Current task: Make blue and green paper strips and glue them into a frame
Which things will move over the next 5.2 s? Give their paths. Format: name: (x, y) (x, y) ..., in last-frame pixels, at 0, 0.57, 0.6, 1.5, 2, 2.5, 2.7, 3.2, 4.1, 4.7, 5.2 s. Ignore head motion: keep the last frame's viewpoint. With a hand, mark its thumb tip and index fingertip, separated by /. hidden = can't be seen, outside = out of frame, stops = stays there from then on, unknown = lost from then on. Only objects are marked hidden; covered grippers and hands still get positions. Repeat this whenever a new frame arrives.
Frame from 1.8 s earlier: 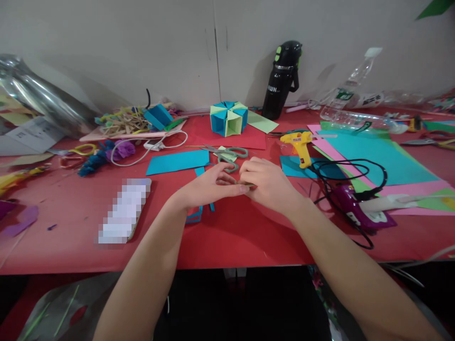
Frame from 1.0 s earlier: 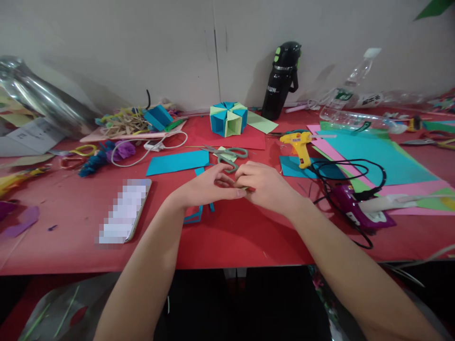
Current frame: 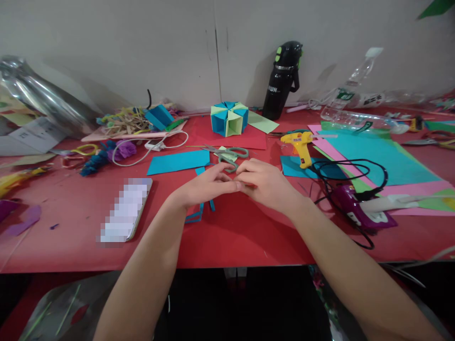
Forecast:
light green paper strip: (247, 185) (246, 187) (246, 187) (246, 175) (245, 176) (247, 184) (245, 189) (242, 199) (247, 215) (247, 214) (246, 209)
left hand: (241, 186)/(240, 172) (240, 188)/(235, 171) (240, 188)/(235, 171) (238, 173)/(235, 165) (231, 182)/(238, 169) (227, 188)/(242, 178) (229, 188)/(244, 181) (224, 211)/(247, 192) (231, 241)/(252, 210) (232, 246)/(255, 215) (232, 234)/(253, 211)
right hand: (236, 183)/(236, 188) (238, 183)/(237, 190) (238, 183)/(238, 190) (238, 177)/(239, 181) (239, 180)/(235, 183) (235, 200)/(235, 195) (236, 198)/(235, 203) (234, 216)/(227, 215) (242, 236)/(234, 236) (244, 234)/(233, 234) (241, 228)/(232, 226)

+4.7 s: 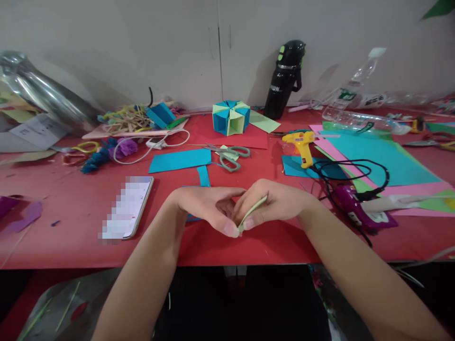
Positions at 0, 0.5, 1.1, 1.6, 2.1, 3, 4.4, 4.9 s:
light green paper strip: (250, 212) (248, 207) (245, 205) (252, 197) (247, 199) (248, 169) (249, 194) (247, 195)
left hand: (235, 244)/(257, 214) (235, 232)/(255, 210) (232, 219)/(253, 203) (238, 207)/(253, 187) (232, 213)/(251, 187) (233, 158)/(242, 159) (235, 206)/(248, 182) (234, 205)/(250, 185)
right hand: (247, 232)/(235, 232) (243, 226)/(234, 224) (243, 215)/(235, 215) (247, 217)/(234, 204) (241, 214)/(235, 217) (239, 173)/(235, 171) (242, 214)/(235, 210) (242, 216)/(236, 219)

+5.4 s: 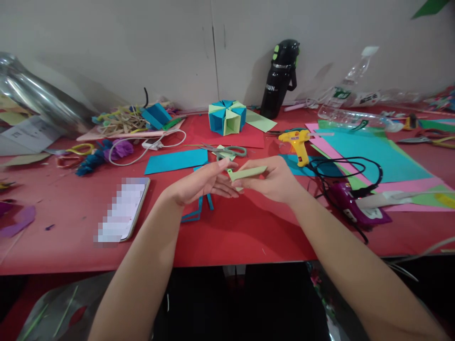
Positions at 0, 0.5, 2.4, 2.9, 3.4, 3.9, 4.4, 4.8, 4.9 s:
left hand: (227, 158)/(242, 167) (233, 179)/(239, 166) (233, 167)/(246, 164) (236, 176)/(242, 165) (234, 160)/(236, 163) (231, 175)/(237, 170) (233, 160)/(244, 176) (235, 170)/(244, 171) (235, 173)/(244, 171)
right hand: (233, 185)/(235, 184) (231, 190)/(232, 193) (229, 189)/(247, 187) (230, 188)/(236, 186) (231, 177)/(242, 181) (231, 186)/(233, 185) (234, 180)/(248, 184) (233, 184)/(240, 183) (232, 186)/(239, 185)

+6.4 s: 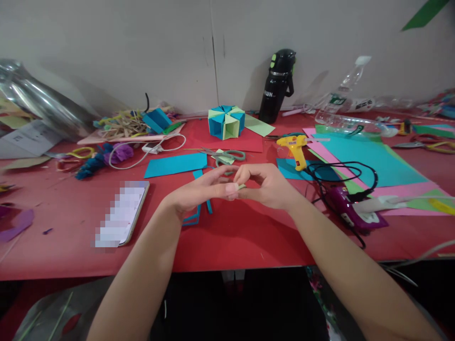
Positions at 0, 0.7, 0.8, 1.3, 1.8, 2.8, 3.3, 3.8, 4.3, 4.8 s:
light green paper strip: (241, 188) (238, 181) (238, 183) (232, 195) (234, 183) (236, 188) (235, 188) (236, 184) (237, 180) (233, 185)
left hand: (236, 185)/(244, 171) (233, 177)/(239, 166) (232, 179)/(237, 167) (230, 199)/(241, 182) (230, 172)/(241, 169) (237, 199)/(237, 160) (238, 200)/(236, 163) (237, 196)/(234, 161) (233, 164)/(234, 170) (233, 167)/(231, 172)
right hand: (231, 199)/(239, 193) (232, 188)/(240, 188) (231, 190)/(240, 192) (229, 207)/(225, 201) (230, 191)/(238, 190) (233, 187)/(238, 192) (237, 185)/(240, 192) (240, 184)/(230, 184) (239, 177)/(229, 177) (235, 184)/(224, 184)

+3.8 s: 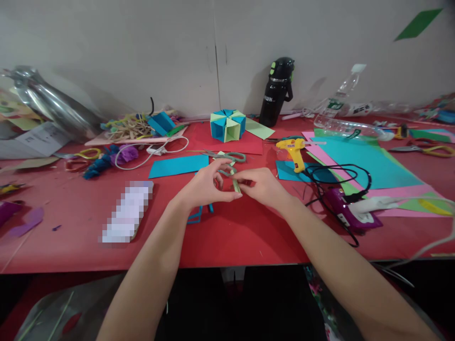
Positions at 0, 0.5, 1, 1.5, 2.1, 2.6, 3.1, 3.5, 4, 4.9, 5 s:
light green paper strip: (236, 185) (237, 180) (233, 186) (229, 177) (231, 171) (232, 171) (229, 171) stops
yellow hot glue gun: (293, 149) (293, 149) (293, 149) (293, 149) (293, 149) (293, 149) (293, 149) (292, 147) (277, 153) (262, 165) (263, 165)
left hand: (237, 196)/(235, 163) (234, 165)/(234, 172) (234, 168)/(232, 173) (227, 159)/(227, 162) (233, 167)/(231, 160) (233, 168)/(230, 162) stops
right hand: (240, 184)/(231, 184) (239, 178)/(229, 178) (235, 184)/(225, 185) (227, 176)/(230, 185) (230, 175)/(232, 182) (228, 176)/(232, 183) (259, 170)/(266, 178) (286, 160)/(296, 162) (261, 158)/(264, 164) (249, 174)/(257, 181) (249, 174)/(258, 181)

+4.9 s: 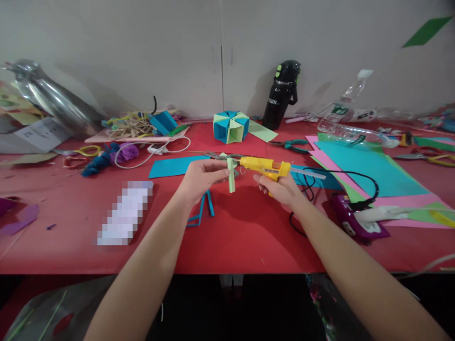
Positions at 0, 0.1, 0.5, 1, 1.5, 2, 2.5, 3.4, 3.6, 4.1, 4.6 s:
light green paper strip: (231, 175) (231, 175) (232, 175) (231, 175) (229, 172) (227, 169) (225, 167) (221, 163) (218, 160) (221, 160) (228, 164)
yellow hot glue gun: (267, 169) (268, 169) (267, 169) (267, 169) (265, 171) (263, 172) (261, 174) (260, 175) (259, 177) (285, 153) (284, 155)
left hand: (234, 171)/(230, 166) (234, 171)/(230, 166) (234, 171)/(231, 166) (234, 170)/(231, 165) (232, 167)/(228, 163) (231, 165)/(225, 160) (228, 163)/(224, 158) (221, 160)/(219, 155) (218, 157)/(215, 152) (221, 157)/(218, 151) (227, 160)/(225, 154)
right hand: (252, 177)/(261, 184) (252, 177)/(261, 185) (252, 178)/(261, 185) (253, 178)/(261, 186) (253, 181)/(257, 185) (252, 182)/(257, 187) (252, 184)/(255, 186) (251, 186)/(251, 186) (251, 188)/(247, 185) (278, 163)/(281, 160) (281, 166)/(291, 166)

